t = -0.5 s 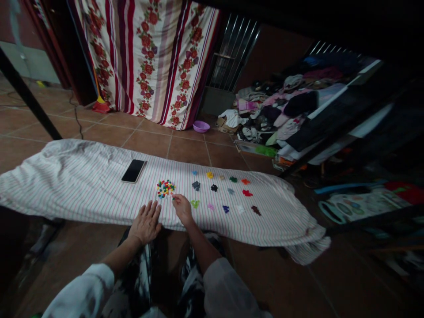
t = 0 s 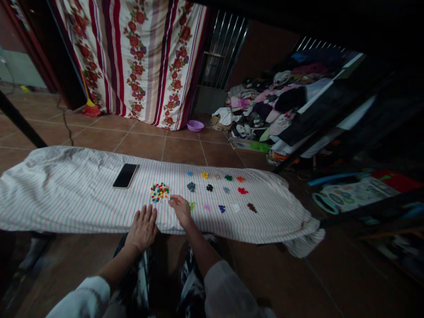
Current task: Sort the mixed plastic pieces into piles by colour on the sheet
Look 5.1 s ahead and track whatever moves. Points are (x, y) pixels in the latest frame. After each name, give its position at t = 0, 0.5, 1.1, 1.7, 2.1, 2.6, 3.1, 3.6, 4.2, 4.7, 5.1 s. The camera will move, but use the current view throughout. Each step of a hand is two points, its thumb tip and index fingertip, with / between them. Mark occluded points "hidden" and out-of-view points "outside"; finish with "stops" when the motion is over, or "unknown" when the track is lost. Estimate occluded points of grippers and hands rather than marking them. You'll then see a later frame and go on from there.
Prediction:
small dark green plastic piece: (169, 201) (185, 193) (221, 186) (231, 183) (232, 176) (231, 171) (231, 171) (229, 171) (230, 176) hidden hidden
right hand: (168, 200)/(169, 198) (184, 193)/(183, 191) (220, 186)/(221, 184) (230, 182)/(232, 182) (231, 176)/(231, 175) unknown

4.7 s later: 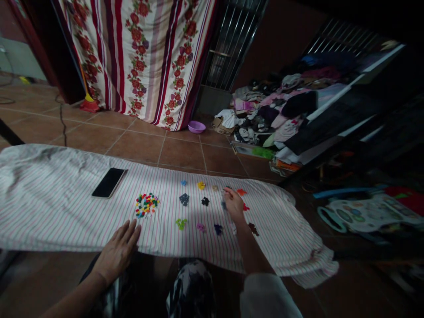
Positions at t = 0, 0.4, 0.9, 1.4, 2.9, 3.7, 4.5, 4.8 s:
small dark green plastic piece: hidden hidden hidden (155, 203) (173, 198) (230, 196) (231, 189) (230, 189)
right hand: (227, 194)/(223, 189) (174, 215)/(169, 210) (161, 209)/(156, 203) (159, 207)/(153, 202) (175, 202)/(171, 198) (234, 197)/(232, 194) (233, 190)/(229, 189) (232, 190)/(229, 188)

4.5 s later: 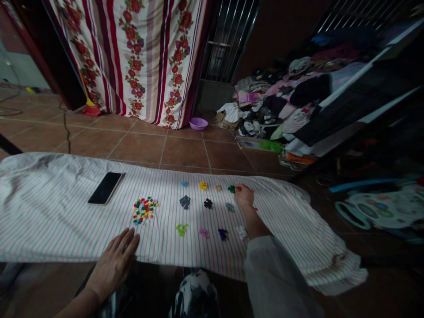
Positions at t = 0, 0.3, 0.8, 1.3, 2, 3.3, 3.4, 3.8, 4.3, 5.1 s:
left hand: (131, 252)/(140, 237) (132, 252)/(139, 237) (131, 253)/(138, 237) (136, 254)/(137, 233) (144, 224)/(133, 208) (148, 214)/(152, 206) (144, 217)/(149, 207) (139, 222)/(143, 210) stops
right hand: (238, 190)/(234, 188) (237, 190)/(233, 188) (228, 190)/(224, 187) (154, 224)/(150, 218) (150, 218)/(145, 210) (159, 212)/(155, 199) (158, 212)/(152, 203) (157, 214)/(150, 210) (153, 211)/(149, 206) (153, 209)/(149, 207)

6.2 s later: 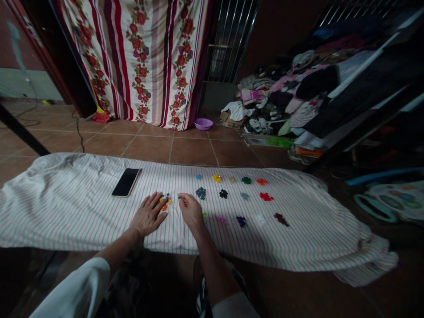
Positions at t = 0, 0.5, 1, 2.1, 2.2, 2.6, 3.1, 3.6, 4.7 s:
small dark green plastic piece: (179, 197) (194, 198) (217, 203) (254, 184) (253, 182) hidden hidden hidden hidden
right hand: (182, 201)/(177, 196) (197, 202)/(192, 197) (220, 208)/(216, 202) (256, 187)/(255, 185) (255, 183)/(253, 181) unknown

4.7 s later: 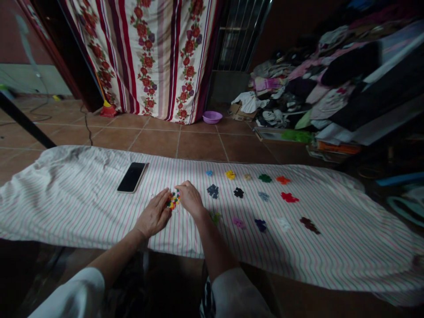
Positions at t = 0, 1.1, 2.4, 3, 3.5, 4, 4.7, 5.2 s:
small dark green plastic piece: hidden (176, 190) (199, 188) (257, 198) (280, 181) (271, 176) (271, 177) hidden
right hand: (182, 192)/(174, 188) (179, 191)/(175, 191) (202, 190)/(200, 191) (259, 201)/(258, 200) (280, 184)/(280, 183) (273, 178)/(271, 177) (274, 179)/(269, 177) (258, 176)/(253, 172)

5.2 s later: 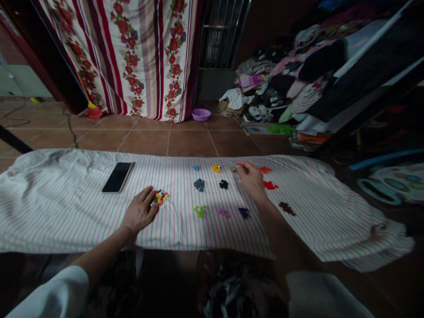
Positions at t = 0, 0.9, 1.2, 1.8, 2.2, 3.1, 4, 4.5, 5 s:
small pink plastic piece: hidden hidden hidden hidden (161, 191) (164, 188) (187, 189) (221, 205) (219, 207)
left hand: (156, 204)/(157, 192) (151, 204)/(158, 199) (151, 204)/(158, 196) (153, 204)/(159, 194) (153, 204)/(158, 193) (153, 204)/(157, 192) (154, 205)/(157, 195) (155, 207)/(157, 202) (154, 207)/(157, 200)
right hand: (239, 167)/(234, 164) (166, 195)/(164, 193) (166, 194)/(163, 195) (163, 193)/(162, 191) (163, 193)/(163, 191) (164, 190)/(162, 189) (191, 194)/(186, 191) (228, 208)/(218, 206) (226, 211)/(216, 206)

